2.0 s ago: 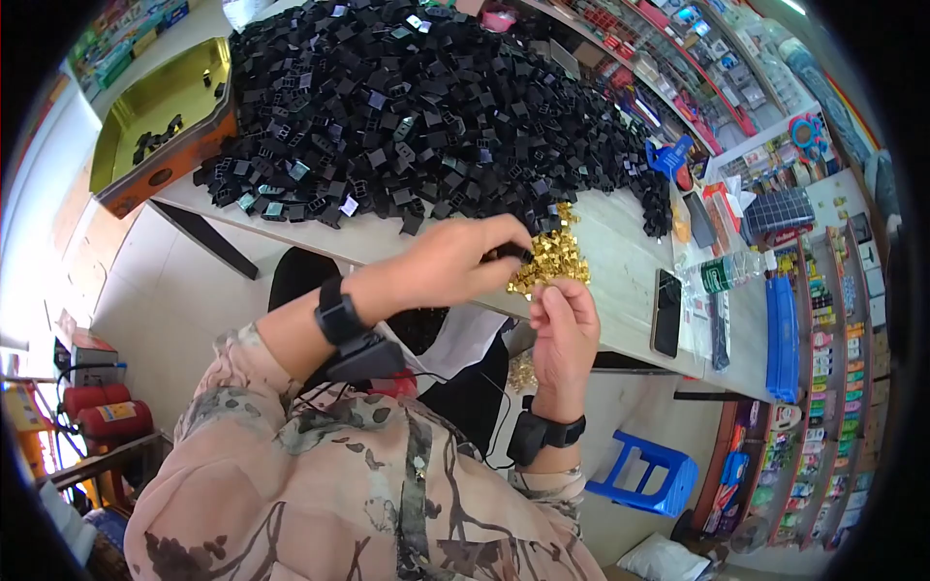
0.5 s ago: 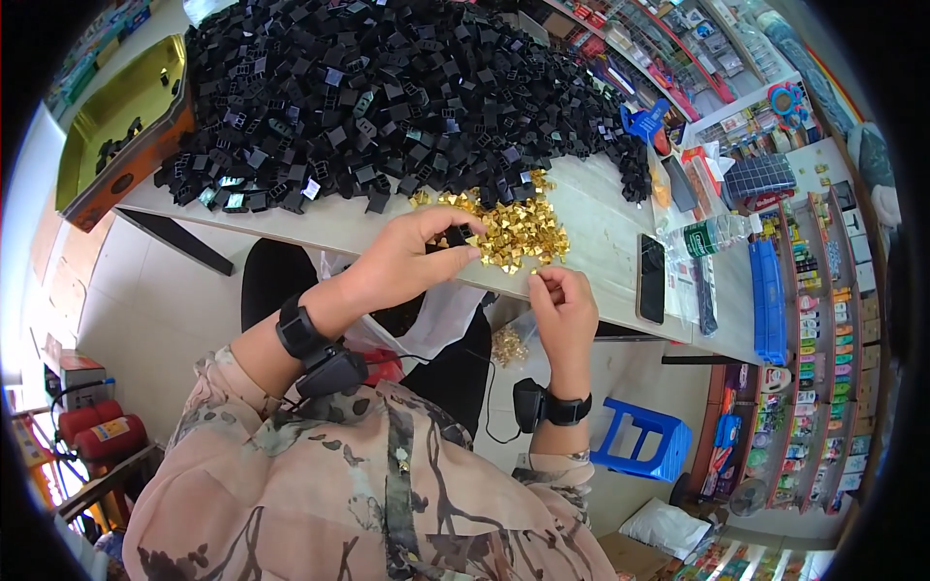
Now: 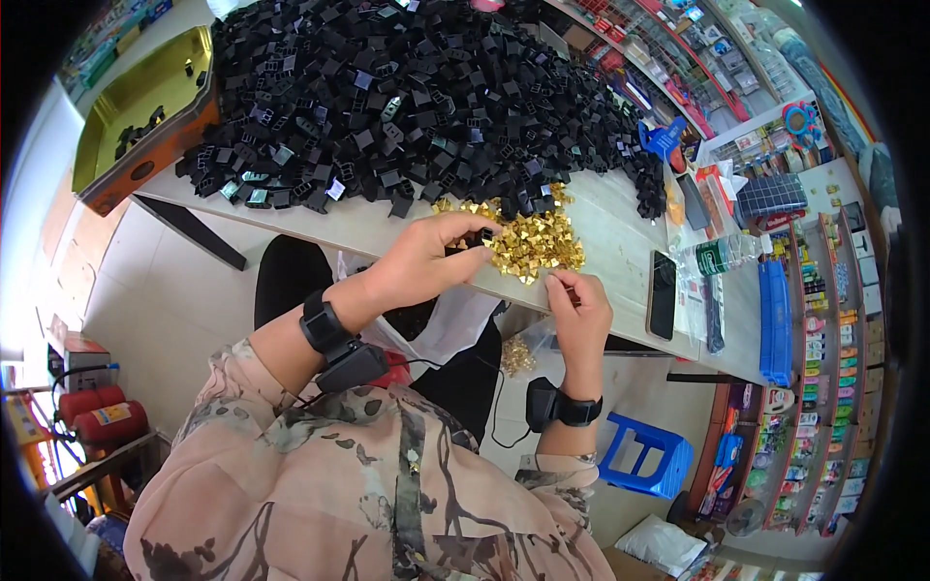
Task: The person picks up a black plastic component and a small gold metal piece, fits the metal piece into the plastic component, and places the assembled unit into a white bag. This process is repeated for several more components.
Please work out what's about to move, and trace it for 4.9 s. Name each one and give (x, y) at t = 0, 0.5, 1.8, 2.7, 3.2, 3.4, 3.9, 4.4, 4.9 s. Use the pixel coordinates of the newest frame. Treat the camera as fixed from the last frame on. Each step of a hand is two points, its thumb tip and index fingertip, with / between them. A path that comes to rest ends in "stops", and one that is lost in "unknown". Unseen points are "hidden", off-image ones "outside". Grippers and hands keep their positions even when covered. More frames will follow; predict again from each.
black plastic component: (477, 237) (469, 229) (481, 257) (492, 303) hidden hidden hidden hidden hidden
black plastic component: hidden hidden hidden hidden hidden hidden hidden (540, 203) (516, 272)
left hand: (487, 257)/(501, 229) (481, 242)/(494, 223) (484, 266)/(500, 251) (482, 315)/(504, 297) (185, 61)/(180, 59) (171, 71)/(163, 65) (502, 224)/(510, 220) (515, 223)/(520, 207) (514, 282)/(526, 267)
right hand: (557, 280)/(562, 274) (552, 285)/(559, 277) (555, 280)/(551, 272) (500, 297)/(498, 302) (585, 282)/(583, 281) (567, 275)/(571, 273) (564, 277)/(570, 276) (572, 278)/(574, 278) (548, 273)/(547, 274)

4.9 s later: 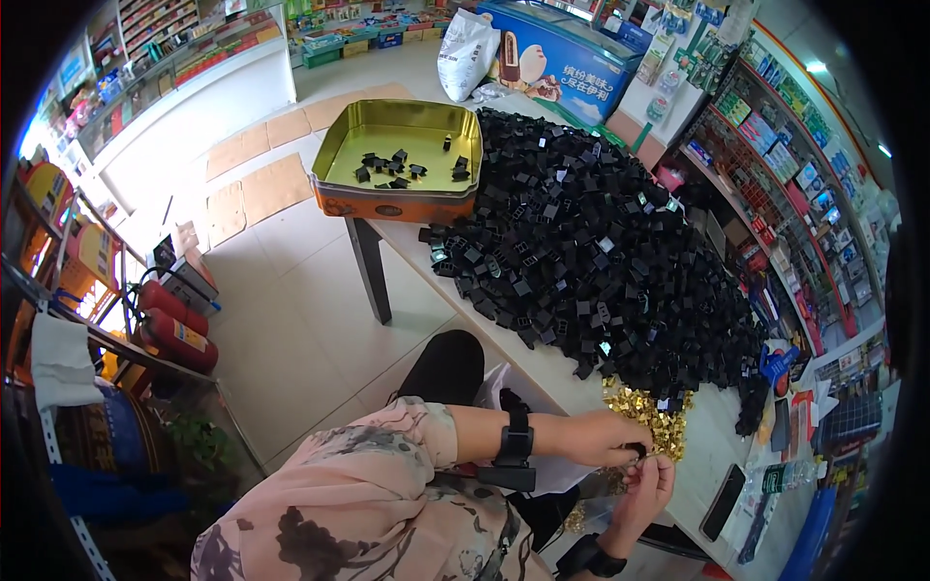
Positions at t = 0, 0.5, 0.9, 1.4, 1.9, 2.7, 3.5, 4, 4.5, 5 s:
black plastic component: (635, 450) (635, 447) (635, 437) (633, 440) (631, 423) (628, 440) (631, 436) (633, 434) hidden hidden
left hand: (631, 457)/(643, 449) (630, 454)/(644, 443) (628, 445)/(642, 435) (628, 448)/(641, 440) (632, 436)/(641, 421) (627, 450)/(635, 445) (630, 444)/(642, 439) (631, 441)/(641, 437) (646, 415)/(644, 422) (653, 403)/(658, 391)
right hand: (653, 459)/(651, 459) (649, 460)/(642, 460) (646, 446)/(638, 448) (642, 457)/(636, 458) (641, 462)/(650, 457) (648, 446)/(647, 438) (645, 446)/(642, 443) (645, 449)/(642, 447) (633, 457)/(640, 454) (643, 458)/(648, 456)

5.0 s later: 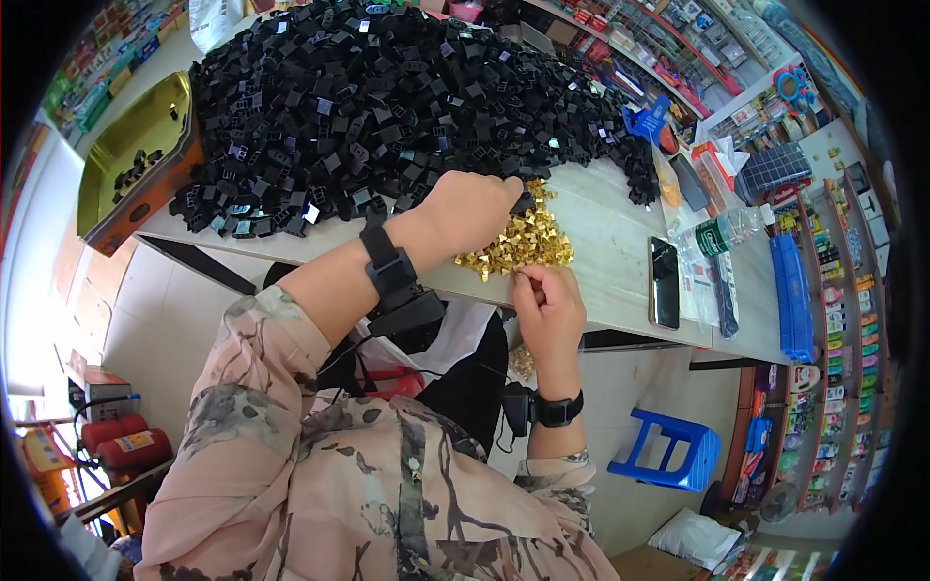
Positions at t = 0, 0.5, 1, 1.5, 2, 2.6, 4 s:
black plastic component: (520, 203) (500, 220) (481, 264) (488, 287) (464, 236) (479, 245) (483, 274)
left hand: (502, 214)/(500, 198) (503, 234)/(495, 212) (479, 270)/(492, 256) (476, 296)/(498, 280) (482, 260)/(487, 246) (484, 262)/(489, 244) (479, 284)/(497, 267)
right hand: (523, 278)/(528, 273) (536, 272)/(536, 264) (508, 274)/(506, 260) (501, 293)/(501, 293) (554, 291)/(553, 286) (531, 284)/(541, 275) (500, 280)/(499, 282)

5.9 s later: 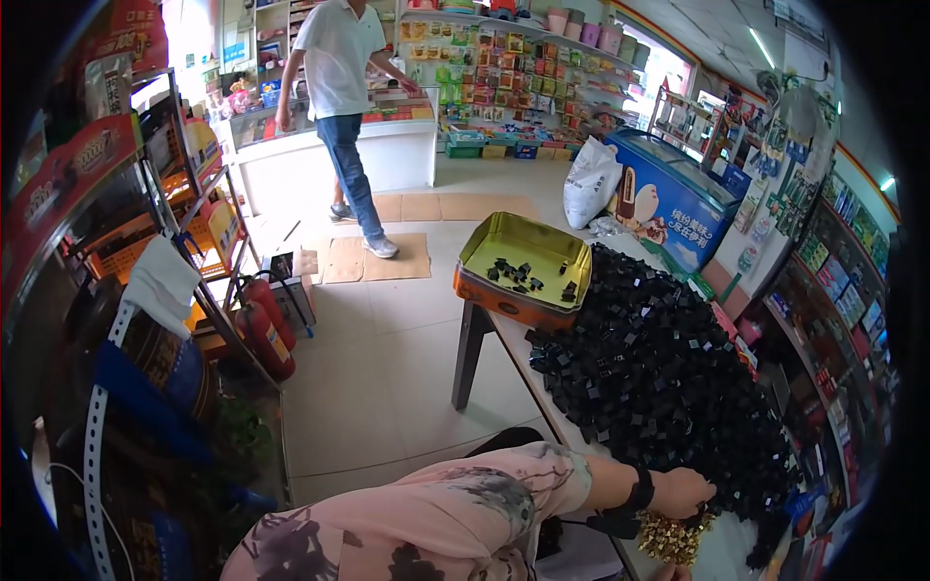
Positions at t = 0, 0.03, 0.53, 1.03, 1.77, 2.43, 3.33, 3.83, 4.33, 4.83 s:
black plastic component: hidden hidden (684, 502) (645, 520) (649, 518) (647, 521) (656, 497) (655, 495) (662, 493) (664, 499)
left hand: (691, 508)/(698, 498) (694, 509)/(699, 500) (689, 513)/(688, 514) (650, 531)/(656, 533) (648, 529)/(661, 523) (648, 528)/(662, 523) (664, 511)/(672, 505) (666, 507)/(667, 501) (664, 495)/(670, 500) (668, 503)/(675, 502)
right hand: (672, 564)/(678, 564) (673, 564)/(679, 564) (672, 568)/(681, 567) (658, 528)/(657, 526) (661, 531)/(659, 530) (661, 531)/(658, 530) (674, 557)/(679, 556) (670, 558)/(678, 557) (682, 562)/(685, 561) (688, 570)/(688, 569)

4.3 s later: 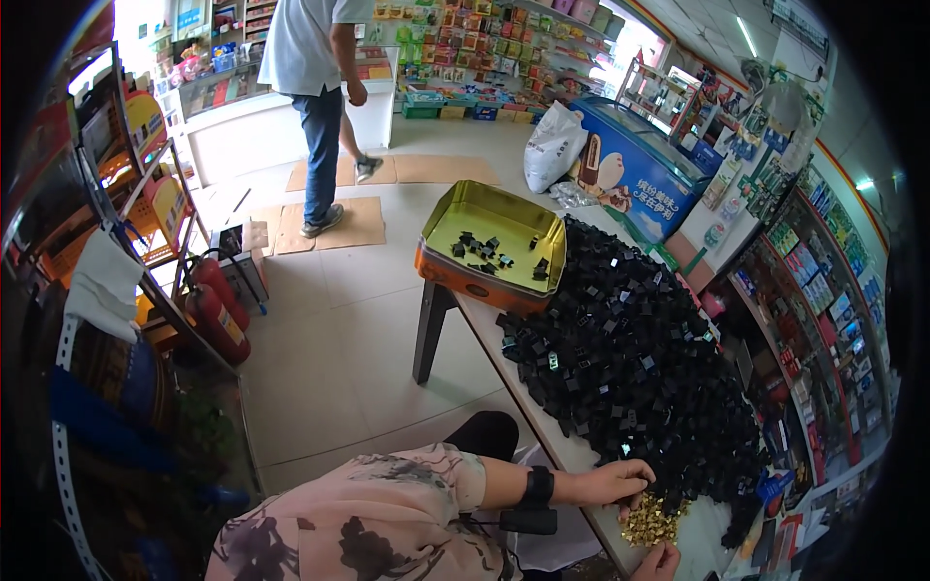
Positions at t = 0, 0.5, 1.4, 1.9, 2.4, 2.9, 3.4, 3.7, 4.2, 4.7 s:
black plastic component: (641, 481) (643, 486) (649, 507) (647, 510) (624, 520) (622, 529) (619, 535) (616, 539) hidden hidden
left hand: (644, 483)/(649, 487) (647, 491)/(654, 489) (650, 517)/(654, 515) (645, 520)/(652, 519) (623, 528)/(637, 524) (618, 534)/(635, 532) (612, 540)/(628, 537) (610, 542)/(627, 541) (665, 504)/(661, 508) (652, 499)/(662, 490)
right hand: (663, 546)/(664, 544) (668, 553)/(667, 550) (659, 569)/(665, 567) (661, 564)/(663, 567) (633, 538)/(634, 537) (629, 544)/(624, 545) (621, 550)/(618, 549) (616, 548)/(612, 549) (645, 550)/(644, 555) (647, 544)/(649, 545)

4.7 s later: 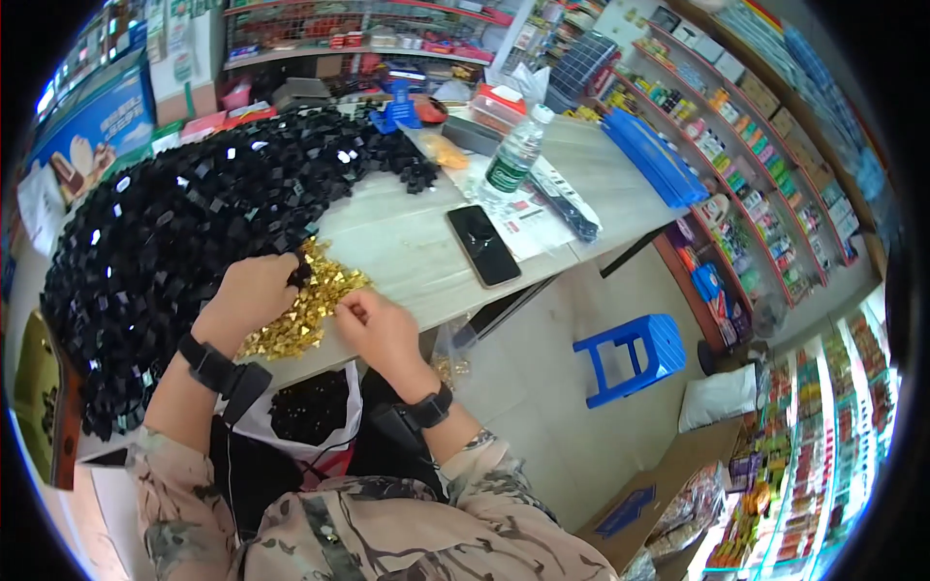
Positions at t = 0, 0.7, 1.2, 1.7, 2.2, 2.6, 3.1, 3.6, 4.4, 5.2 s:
black plastic component: (299, 273) (293, 302) (285, 363) (288, 364) (305, 361) (306, 365) (305, 370) (278, 339) (282, 342) (285, 354)
small gold metal piece: hidden (346, 307) (291, 355) (303, 358) (315, 362) (324, 364) hidden hidden hidden hidden
left hand: (291, 290)/(288, 273) (289, 304)/(285, 299) (294, 371)/(301, 355) (291, 374)/(299, 358) (303, 371)/(310, 348) (306, 376)/(310, 354) (307, 381)/(313, 360) (295, 347)/(291, 331) (296, 351)/(299, 325) (294, 359)/(294, 337)
right hand: (346, 309)/(352, 304) (348, 315)/(347, 307) (301, 360)/(294, 351) (303, 364)/(297, 357) (323, 357)/(325, 363) (327, 357)/(327, 364) (328, 365)/(330, 369) (341, 329)/(345, 317) (316, 340)/(315, 333) (315, 342)/(315, 341)

